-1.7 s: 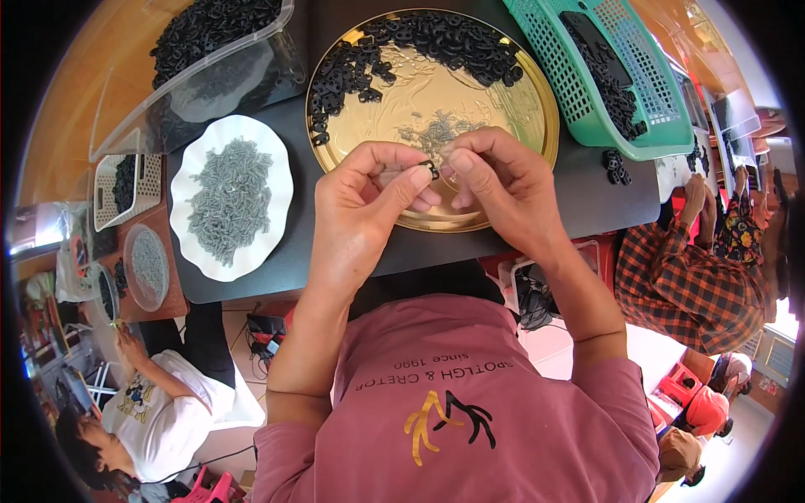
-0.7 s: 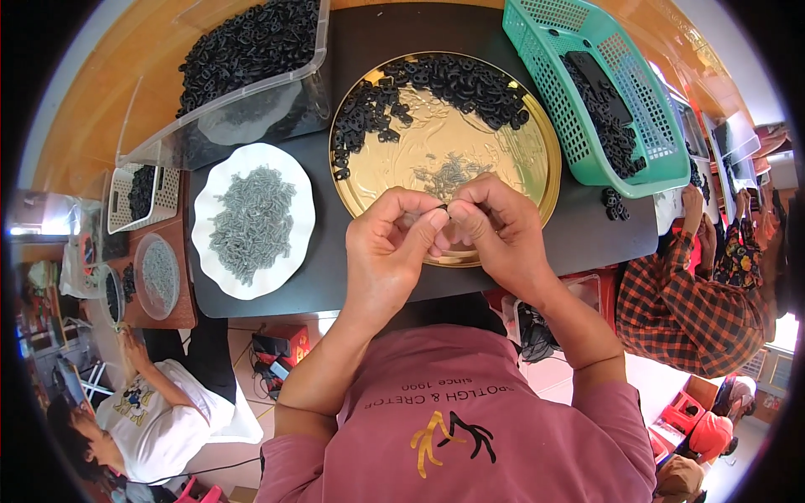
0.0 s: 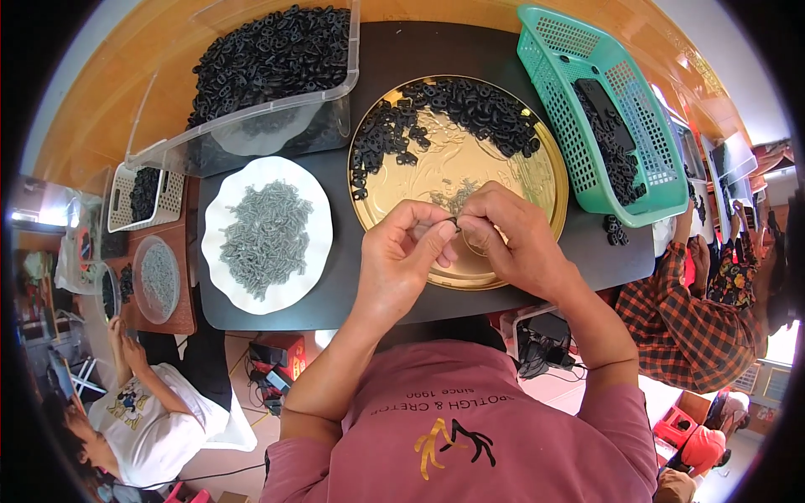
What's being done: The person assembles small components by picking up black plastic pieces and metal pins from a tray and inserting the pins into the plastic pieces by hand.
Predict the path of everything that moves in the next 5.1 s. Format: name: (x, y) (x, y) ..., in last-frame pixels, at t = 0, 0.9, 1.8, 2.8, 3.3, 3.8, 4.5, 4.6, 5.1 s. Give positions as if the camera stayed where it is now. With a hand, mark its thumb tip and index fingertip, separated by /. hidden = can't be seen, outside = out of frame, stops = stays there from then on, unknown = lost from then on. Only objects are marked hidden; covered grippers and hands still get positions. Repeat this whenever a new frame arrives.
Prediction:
small black plastic clip piece: (453, 223) (446, 211) (460, 229) (471, 234) (469, 228) (466, 223) (471, 228) stops
oval black plastic shell: hidden hidden (476, 192) (487, 205) (487, 199) (489, 200) (489, 214) (488, 216) (481, 218)
left hand: (451, 228)/(449, 221) (442, 216)/(441, 209) (454, 233)/(456, 220) (465, 240)/(465, 226) (463, 234)/(464, 223) (458, 226)/(460, 214) (465, 231)/(465, 221) stops
right hand: (465, 227)/(469, 219) (433, 111)/(433, 103) (487, 208)/(477, 184) (486, 219)/(479, 198) (493, 209)/(481, 184) (493, 218)/(494, 189) (496, 229)/(490, 202) (495, 231)/(490, 203) (490, 233)/(485, 208)

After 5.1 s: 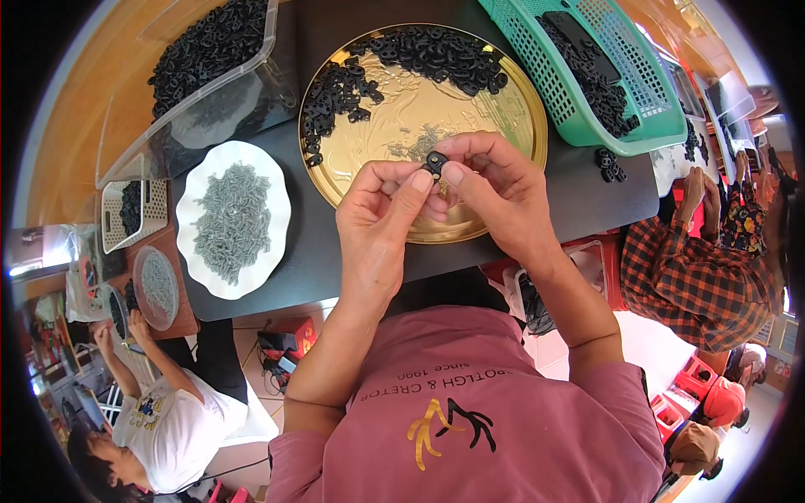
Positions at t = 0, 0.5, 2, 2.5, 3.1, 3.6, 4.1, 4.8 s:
small black plastic clip piece: (430, 174) (423, 169) (412, 213) hidden hidden hidden hidden hidden
oval black plastic shell: (436, 162) (425, 161) (413, 211) hidden hidden hidden hidden hidden
left hand: (422, 179)/(422, 170) (417, 178)/(419, 173) (435, 226)/(425, 195) (417, 209)/(416, 190) (419, 208)/(417, 196) (420, 209)/(419, 195) (421, 211)/(417, 197) (400, 194)/(400, 181)
right hand: (450, 177)/(440, 150) (442, 173)/(433, 154) (434, 210)/(417, 147) (626, 81)/(626, 60) (400, 95)/(402, 90) (392, 102)/(402, 98) (388, 95)/(398, 89) (423, 143)/(426, 141)

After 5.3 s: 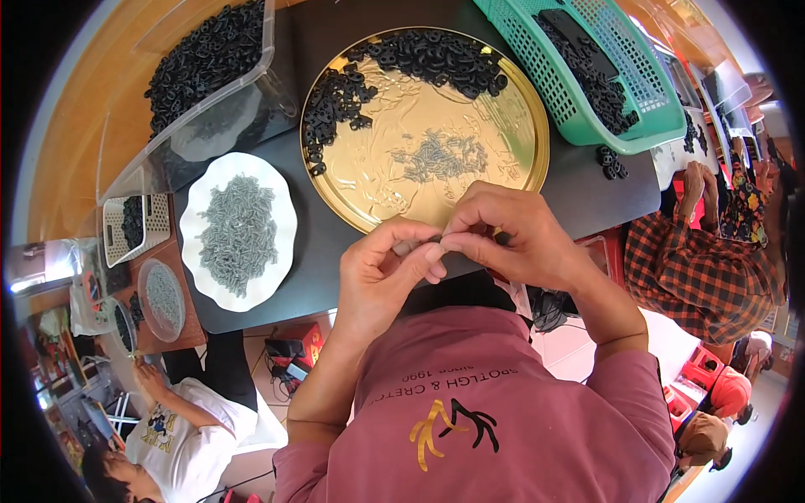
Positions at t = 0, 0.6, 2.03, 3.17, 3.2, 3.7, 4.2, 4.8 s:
small black plastic clip piece: (440, 243) (390, 238) (405, 218) hidden hidden (427, 193) (418, 179) (425, 183)
small metal pin: hidden hidden hidden (422, 169) (421, 169) (425, 171) (432, 156) (425, 166)
left hand: (433, 251)/(435, 237) (389, 246)/(383, 230) (401, 225)/(397, 217) (416, 183)/(419, 162) (416, 183)/(418, 163) (425, 181)/(423, 180) (413, 178)/(415, 167) (420, 189)/(422, 175)
right hand: (457, 247)/(458, 236) (489, 199)/(489, 191) (419, 131)/(424, 127) (434, 165)/(436, 171) (434, 168)/(436, 174) (430, 170)/(434, 166) (440, 147)/(438, 141) (434, 160)/(422, 160)

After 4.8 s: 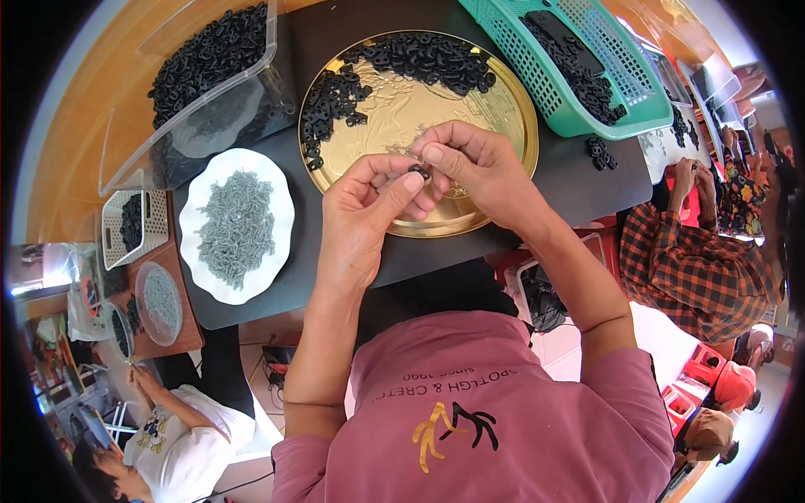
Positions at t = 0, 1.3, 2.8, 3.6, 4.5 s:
small black plastic clip piece: (419, 172) (434, 179) (425, 172) stops
small metal pin: (419, 157) (429, 167) (423, 162) (424, 165) (430, 170)
right hand: (427, 151)/(416, 153) (437, 161)/(437, 168) (430, 162)/(445, 160) (428, 164)/(443, 165) (448, 172)/(445, 164)

